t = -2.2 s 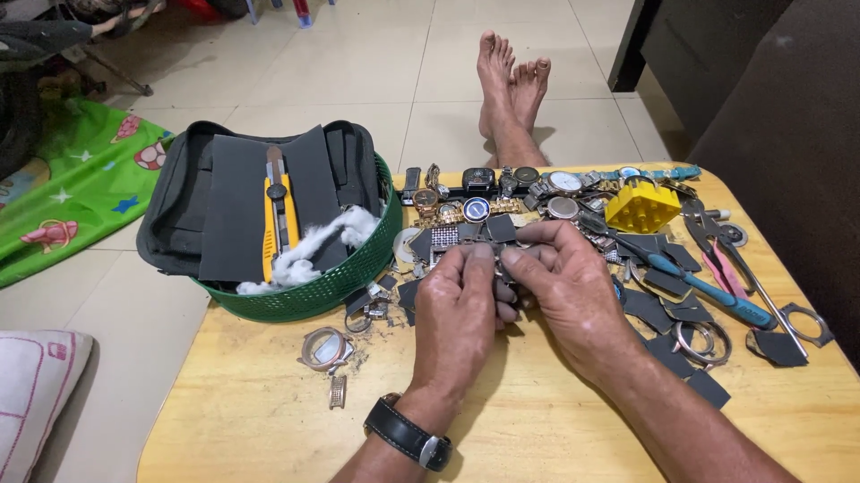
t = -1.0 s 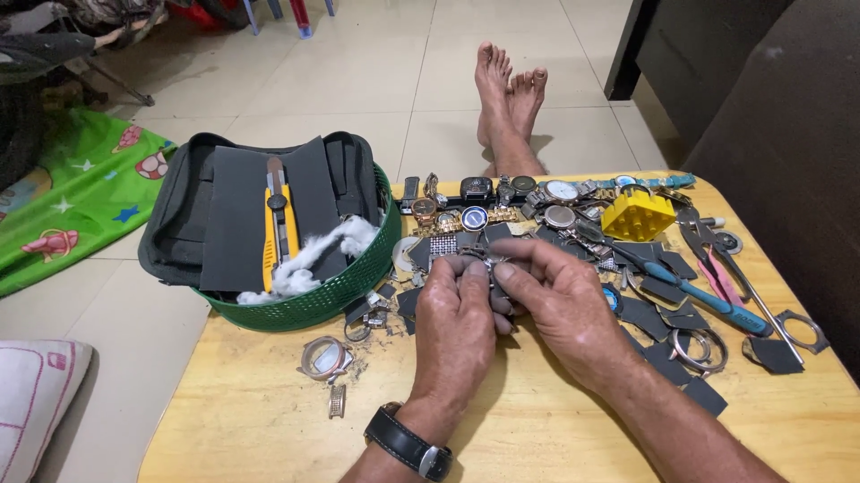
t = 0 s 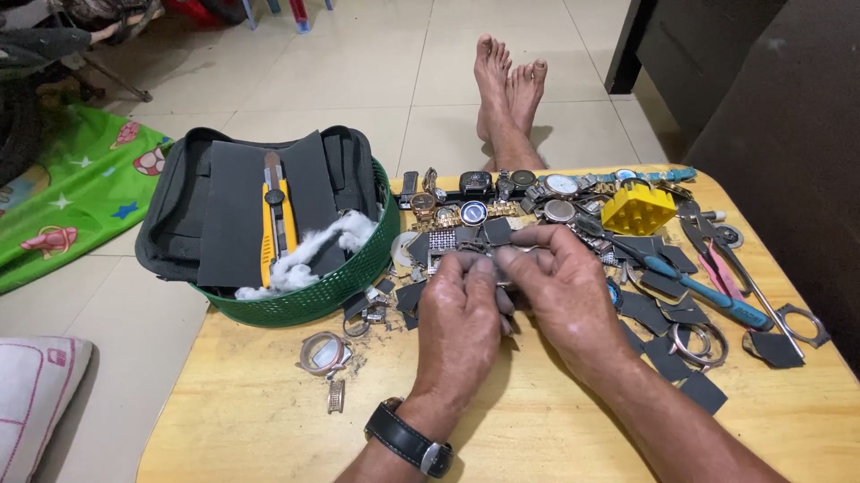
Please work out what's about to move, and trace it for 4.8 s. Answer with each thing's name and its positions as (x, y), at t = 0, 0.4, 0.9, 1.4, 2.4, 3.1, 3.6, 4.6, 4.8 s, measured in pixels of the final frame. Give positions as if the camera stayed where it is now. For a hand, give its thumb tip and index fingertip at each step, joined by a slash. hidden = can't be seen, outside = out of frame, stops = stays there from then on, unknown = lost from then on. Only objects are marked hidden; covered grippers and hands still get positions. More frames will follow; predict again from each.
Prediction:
small metal watch part: (499, 278) (514, 277) (491, 261) (503, 274) (507, 282) (503, 279) (492, 272) (509, 275) (504, 271)

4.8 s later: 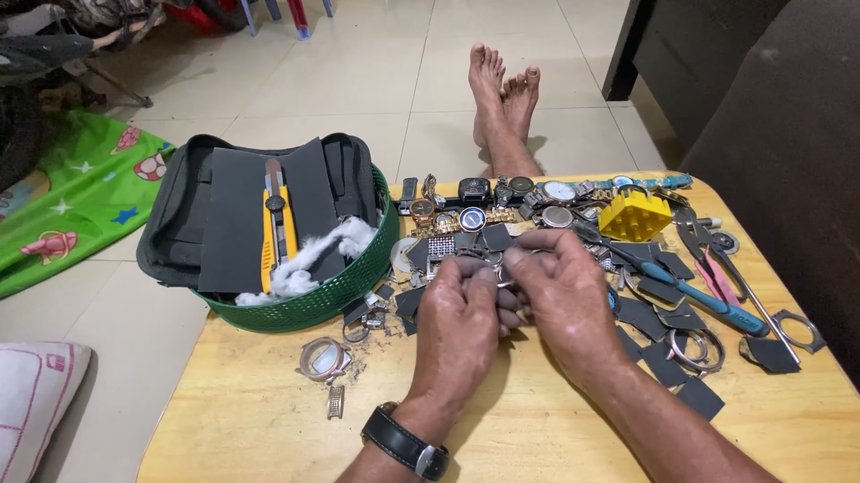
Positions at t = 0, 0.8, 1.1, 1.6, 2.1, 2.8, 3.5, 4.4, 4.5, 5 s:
small metal watch part: (503, 278) (501, 279) (491, 271) (500, 282) (504, 284) (496, 276) (490, 269) (486, 272) (500, 286) (497, 284)
small dark sandpaper piece: (509, 270) (509, 268) (498, 283) (503, 273) (508, 267) (503, 273) (500, 281) (494, 284) (506, 271) (502, 277)
left hand: (493, 278)/(500, 274) (489, 268)/(494, 279) (476, 274)/(495, 266) (477, 280)/(497, 268) (498, 285)/(507, 272) (489, 281)/(500, 273) (490, 281)/(496, 270) (469, 277)/(488, 269) (475, 279)/(496, 272) (486, 281)/(499, 279)
right hand: (511, 263)/(517, 244) (511, 261)/(522, 245) (501, 264)/(514, 242) (511, 257)/(519, 245) (509, 260)/(519, 241) (507, 265)/(513, 246) (504, 272)/(508, 255) (504, 266)/(503, 260) (510, 254)/(514, 246) (507, 269)/(510, 258)

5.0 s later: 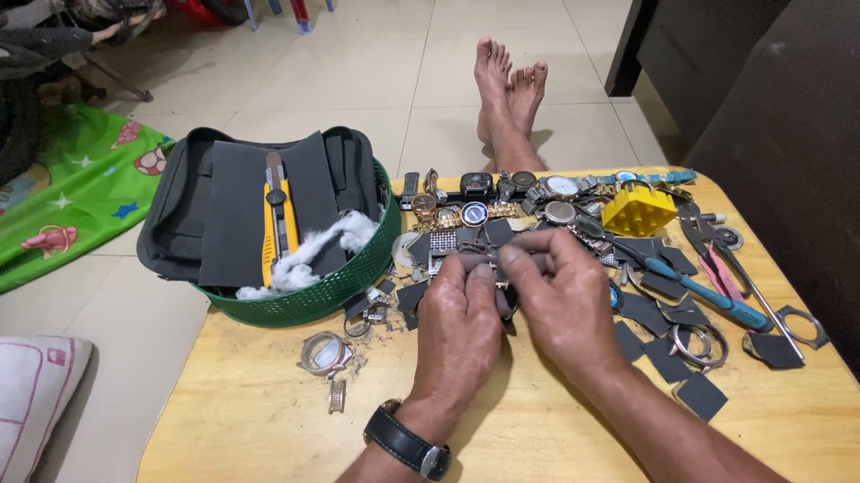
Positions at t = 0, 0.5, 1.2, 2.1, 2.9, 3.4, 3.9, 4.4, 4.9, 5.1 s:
small metal watch part: (499, 276) (494, 264) (503, 279) (500, 280) (505, 284) (498, 271) (497, 268) (489, 260) (497, 269) (509, 281)
right hand: (509, 261)/(511, 250) (507, 269)/(509, 262) (517, 265)/(514, 251) (511, 268)/(509, 260) (515, 265)/(513, 257) (512, 272)/(509, 262) (507, 274)/(503, 267) (501, 276)/(505, 258) (510, 272)/(509, 242) (515, 265)/(518, 241)

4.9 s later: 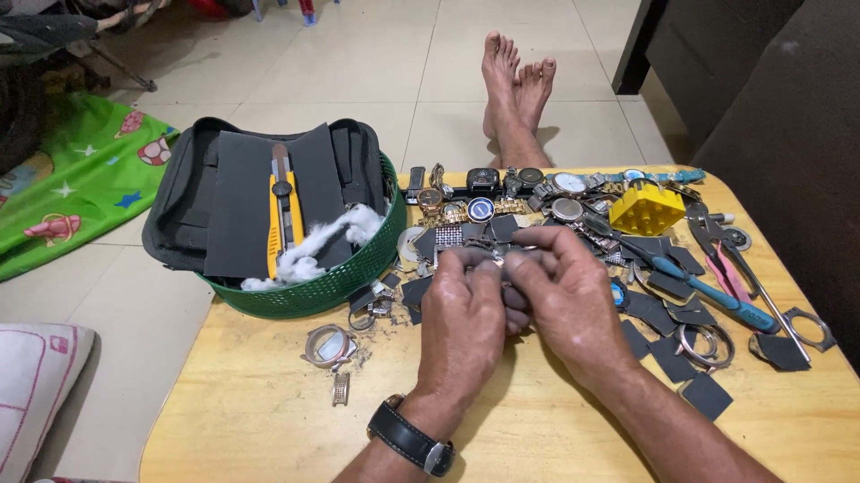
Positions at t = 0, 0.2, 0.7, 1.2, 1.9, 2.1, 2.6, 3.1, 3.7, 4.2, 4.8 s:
small metal watch part: (501, 266) (513, 278) (498, 258) (503, 270) (497, 269) (493, 260) (495, 264) (499, 268) (502, 276) (495, 260) (494, 258)
right hand: (514, 269)/(513, 239) (519, 262)/(523, 238) (507, 265)/(515, 241) (517, 265)/(522, 245) (515, 262)/(519, 241) (509, 270)/(517, 246) (511, 263)/(521, 236) (516, 257)/(519, 237) (509, 259)/(515, 246) (508, 274)/(500, 260) (508, 272)/(501, 256)

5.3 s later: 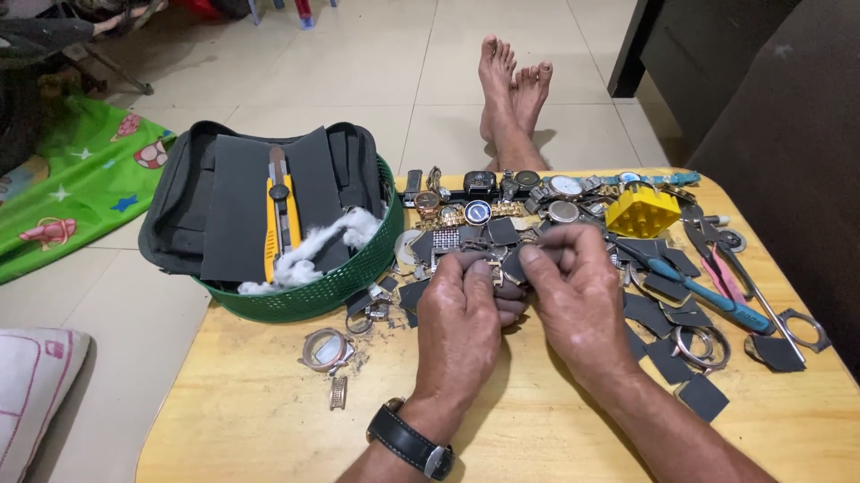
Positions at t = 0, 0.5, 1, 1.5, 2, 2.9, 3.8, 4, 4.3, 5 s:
small dark sandpaper piece: (515, 264) (503, 289) (508, 267) (510, 279) (510, 270) (509, 283) (512, 282) (515, 276) (513, 284) (518, 273)
left hand: (491, 272)/(496, 262) (490, 271)/(499, 266) (472, 262)/(487, 256) (497, 271)/(508, 267) (493, 271)/(503, 267) (492, 270)/(503, 267) (492, 269)/(507, 267) (500, 280)/(511, 259) stops
right hand: (529, 259)/(538, 239) (503, 278)/(519, 273) (521, 249)/(517, 233) (512, 259)/(513, 251) (514, 261)/(510, 253) (513, 260)/(516, 261) (521, 264)/(516, 260) (521, 261)/(521, 258) (516, 267)/(518, 261) (525, 256)/(528, 253)

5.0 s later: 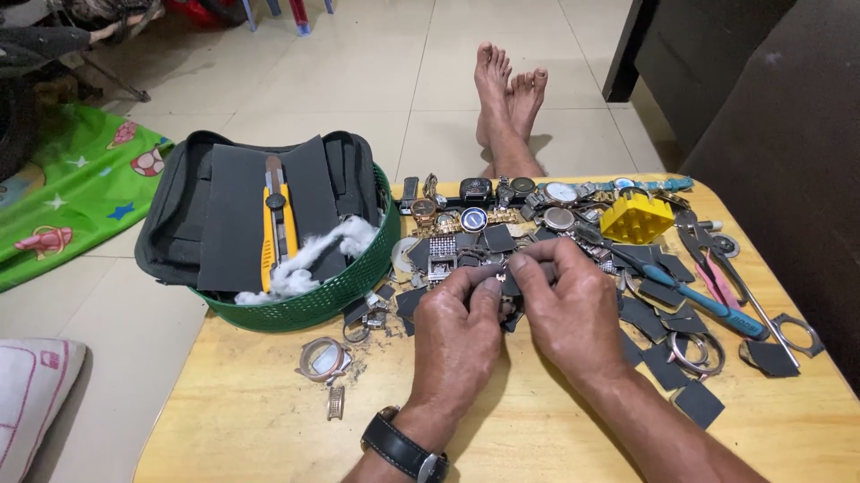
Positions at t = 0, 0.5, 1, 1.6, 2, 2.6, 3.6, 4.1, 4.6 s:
small dark sandpaper piece: (512, 282) (506, 291) (510, 289) (506, 288) (512, 273) (509, 275) (511, 280) (509, 283) (495, 293)
left hand: (497, 292)/(505, 274) (494, 290)/(504, 277) (495, 290)/(502, 276) (494, 291)/(500, 276) (494, 290)/(499, 274) (493, 290)/(497, 273) (489, 286)/(496, 272) (487, 285)/(490, 269) (474, 276)/(484, 267)
right hand: (519, 265)/(522, 261) (512, 274)/(514, 272) (517, 273)/(520, 268) (515, 272)/(521, 266) (521, 261)/(524, 256) (516, 262)/(520, 257) (517, 265)/(522, 261) (516, 269)/(522, 264) (501, 271)/(503, 256)

